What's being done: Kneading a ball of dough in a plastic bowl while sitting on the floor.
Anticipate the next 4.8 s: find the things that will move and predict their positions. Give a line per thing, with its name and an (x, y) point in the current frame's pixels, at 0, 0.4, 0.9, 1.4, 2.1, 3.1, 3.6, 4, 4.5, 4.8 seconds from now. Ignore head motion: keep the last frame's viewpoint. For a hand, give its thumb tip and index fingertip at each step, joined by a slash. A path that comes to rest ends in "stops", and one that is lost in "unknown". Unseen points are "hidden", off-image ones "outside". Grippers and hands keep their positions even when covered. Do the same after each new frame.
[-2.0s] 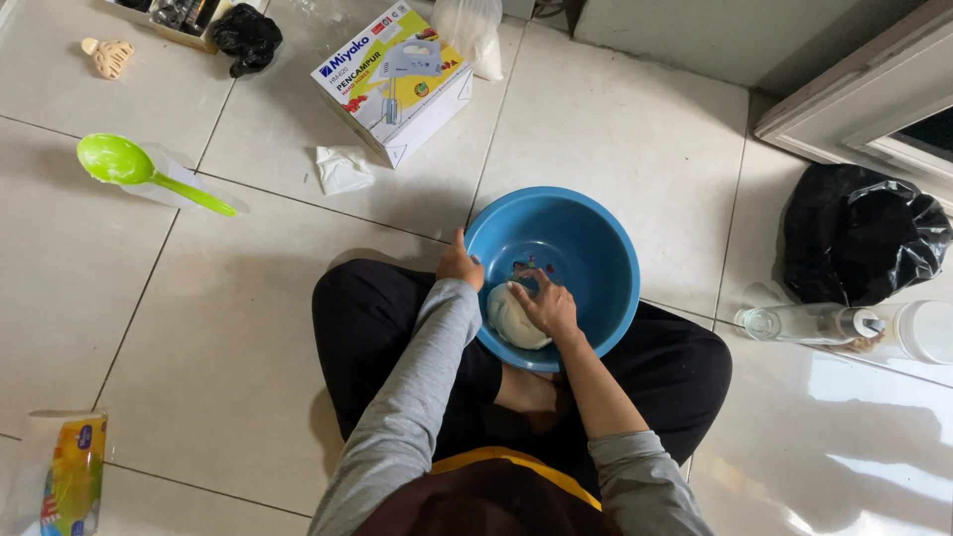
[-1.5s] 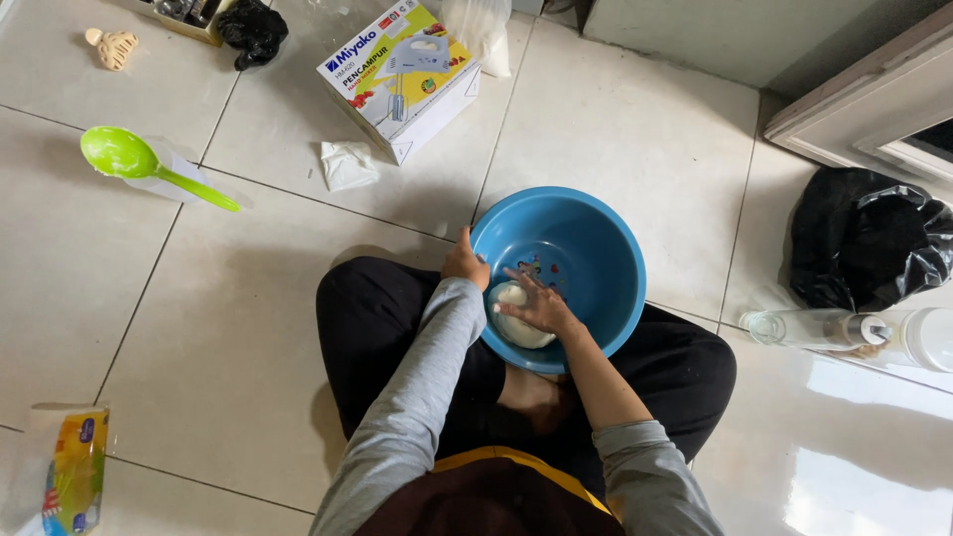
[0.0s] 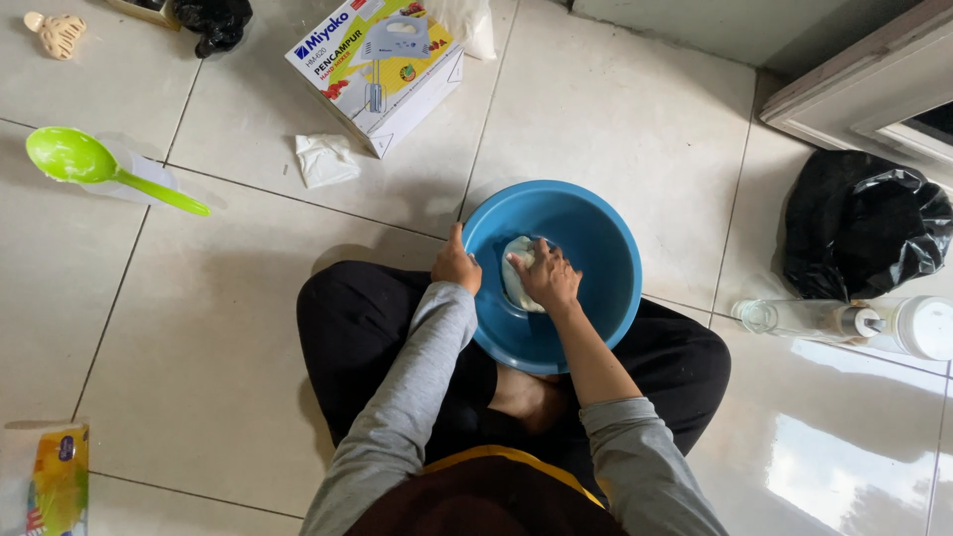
right hand: (508, 257)/(535, 252) (513, 240)/(536, 243) (529, 222)/(541, 233) (530, 225)/(542, 231) (533, 302)/(528, 290) (492, 246)/(497, 237) (495, 246)/(503, 233) (518, 316)/(507, 305) (543, 216)/(551, 238) (506, 230)/(514, 236)

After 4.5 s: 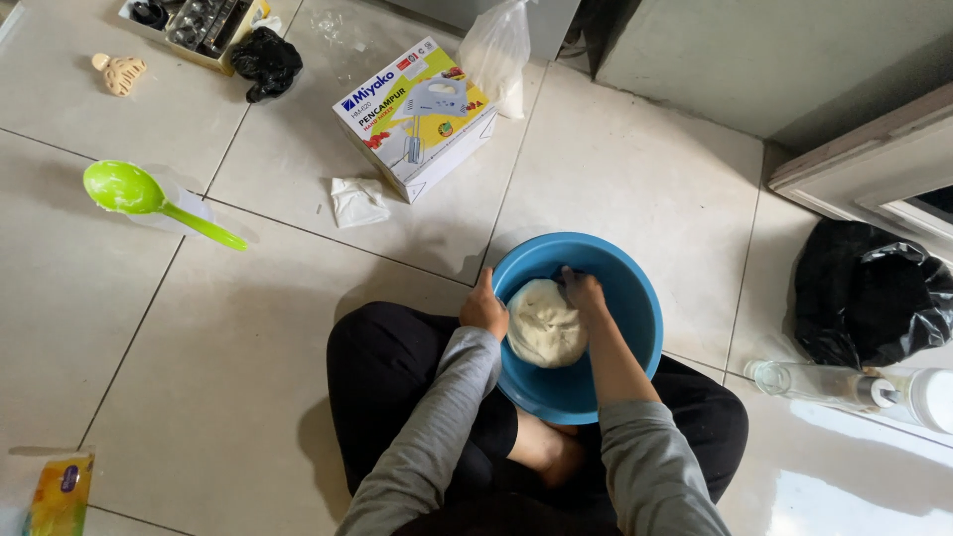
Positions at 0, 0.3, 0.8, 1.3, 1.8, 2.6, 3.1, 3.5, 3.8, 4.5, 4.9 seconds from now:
ball of white dough: (546, 323) (542, 329) (555, 358) (559, 351) (536, 325) (543, 346) (541, 348) (546, 347) (549, 347) stops
right hand: (560, 267)/(566, 288) (524, 279)/(531, 285) (536, 374)/(567, 379) (559, 373)/(568, 311) (528, 301)/(548, 291) (572, 339)/(555, 323) (566, 336)/(568, 329) (589, 322)/(577, 333) (601, 324)/(587, 335) (583, 339)/(579, 332) (592, 333)/(587, 329)

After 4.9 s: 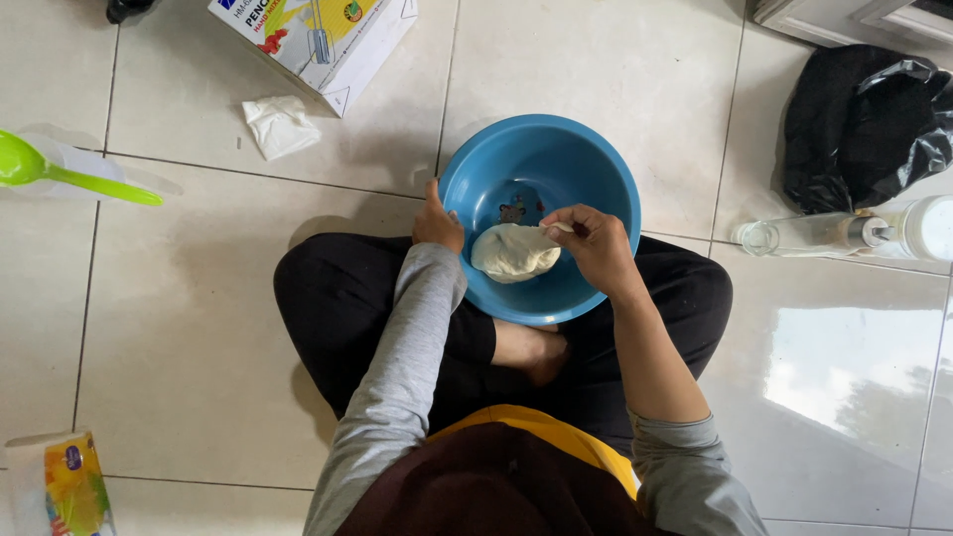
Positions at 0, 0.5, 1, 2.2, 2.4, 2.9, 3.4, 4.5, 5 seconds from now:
ball of white dough: (515, 252) (516, 253) (518, 234) (580, 228) (549, 200) (523, 230) (529, 234) (521, 251) (520, 264)
right hand: (553, 230)/(547, 226) (567, 225)/(561, 224) (518, 244)/(555, 187) (632, 234)/(612, 194) (546, 199)/(552, 188) (489, 246)/(501, 242) (511, 285)/(514, 256) (540, 193)/(536, 214) (493, 281)/(505, 268)

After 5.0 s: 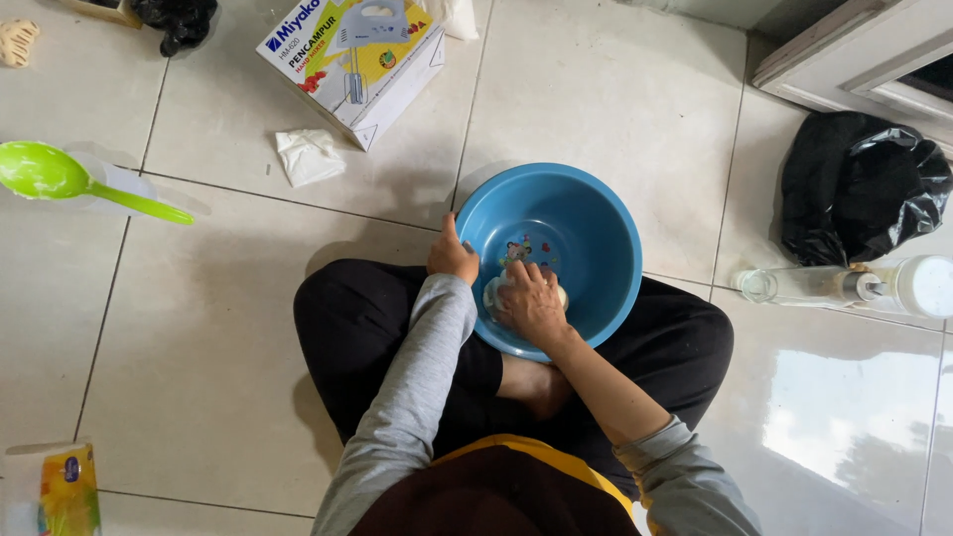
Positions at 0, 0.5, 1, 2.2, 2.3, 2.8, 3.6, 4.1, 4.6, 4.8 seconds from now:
ball of white dough: (526, 298) (523, 291) (522, 273) (522, 258) (523, 268) (518, 270) (518, 279) (514, 278) (502, 270) (505, 265)
left hand: (463, 241)/(453, 216) (465, 241)/(453, 218) (465, 240)/(454, 217) (463, 246)/(451, 222) (463, 245)/(450, 221) (464, 244)/(451, 223) (466, 245)/(453, 224) (470, 246)/(456, 223) (459, 221)/(454, 223) (461, 226)/(456, 224)
right hand: (499, 313)/(510, 301) (487, 294)/(493, 269) (492, 231)/(505, 228) (534, 267)/(519, 251) (515, 303)/(504, 263) (494, 286)/(490, 260) (556, 248)/(565, 237) (547, 243)/(541, 254) (473, 275)/(474, 270) (478, 265)/(473, 253)

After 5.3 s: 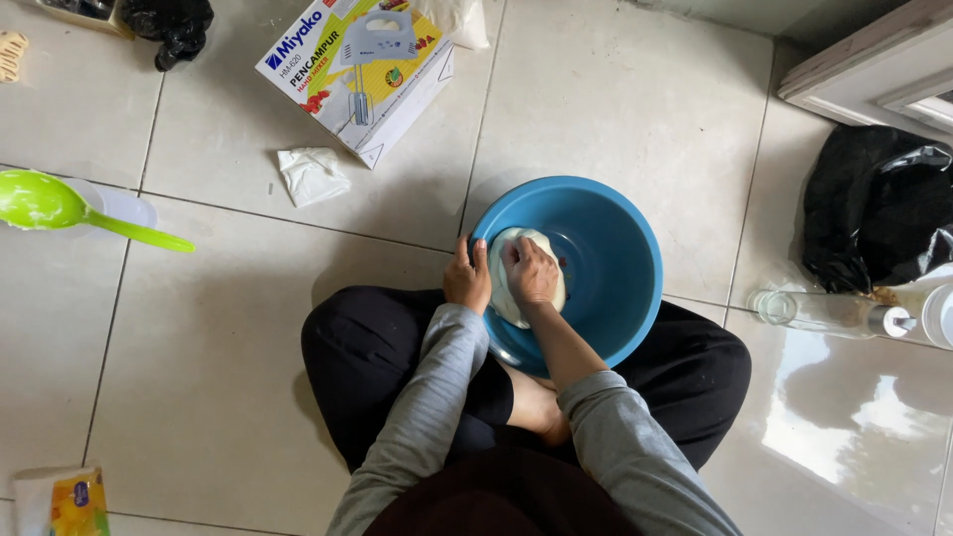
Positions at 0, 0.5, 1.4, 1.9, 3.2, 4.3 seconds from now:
ball of white dough: (524, 277) (525, 290) (525, 299) (555, 325) (556, 307) (560, 280)
right hand: (508, 245)/(518, 255) (524, 313)/(516, 307) (494, 274)/(506, 274) (567, 351)/(581, 324) (559, 290)/(567, 273) (565, 277)/(575, 250)

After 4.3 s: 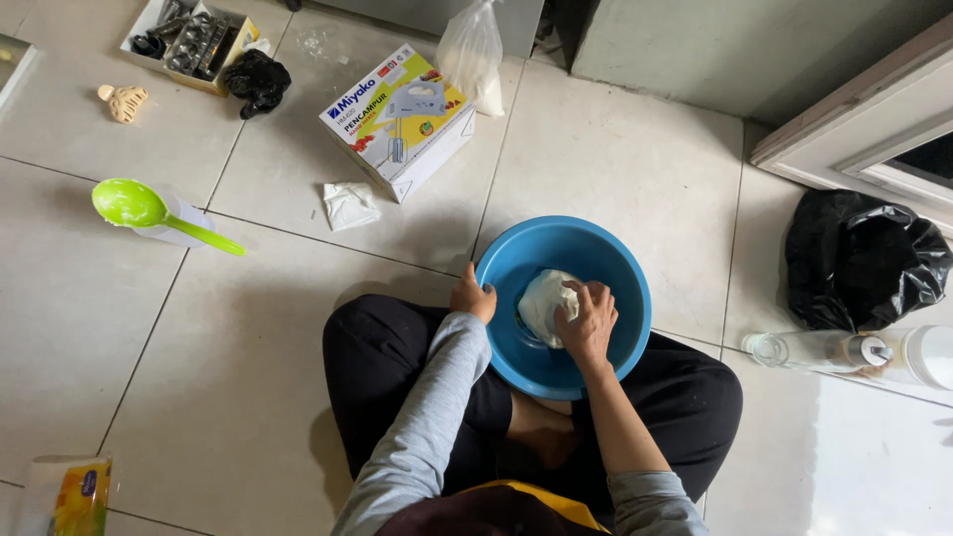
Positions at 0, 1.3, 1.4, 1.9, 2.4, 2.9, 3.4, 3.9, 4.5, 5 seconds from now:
ball of white dough: (552, 308) (555, 313) (554, 314) (556, 316) (555, 320) (548, 348) (538, 369) (527, 333) (533, 345) (538, 379)
blue plastic bowl: (561, 308) (566, 301) (563, 301) (567, 302) (559, 302) (557, 314) (552, 328) (542, 320) (554, 334) (556, 335)
left hand: (487, 284)/(471, 266) (490, 284)/(470, 275) (489, 282)/(465, 269) (494, 283)/(467, 271) (482, 294)/(461, 286) (480, 307)/(466, 301) (486, 282)/(461, 276) (485, 274)/(462, 276) (480, 299)/(463, 282) (477, 304)/(460, 289)
right hand: (558, 310)/(567, 284) (549, 286)/(563, 274) (550, 289)/(564, 276) (550, 291)/(564, 275) (546, 299)/(560, 280) (535, 336)/(548, 321) (498, 377)/(504, 350) (488, 306)/(500, 307) (492, 308)/(511, 303) (496, 395)/(501, 363)

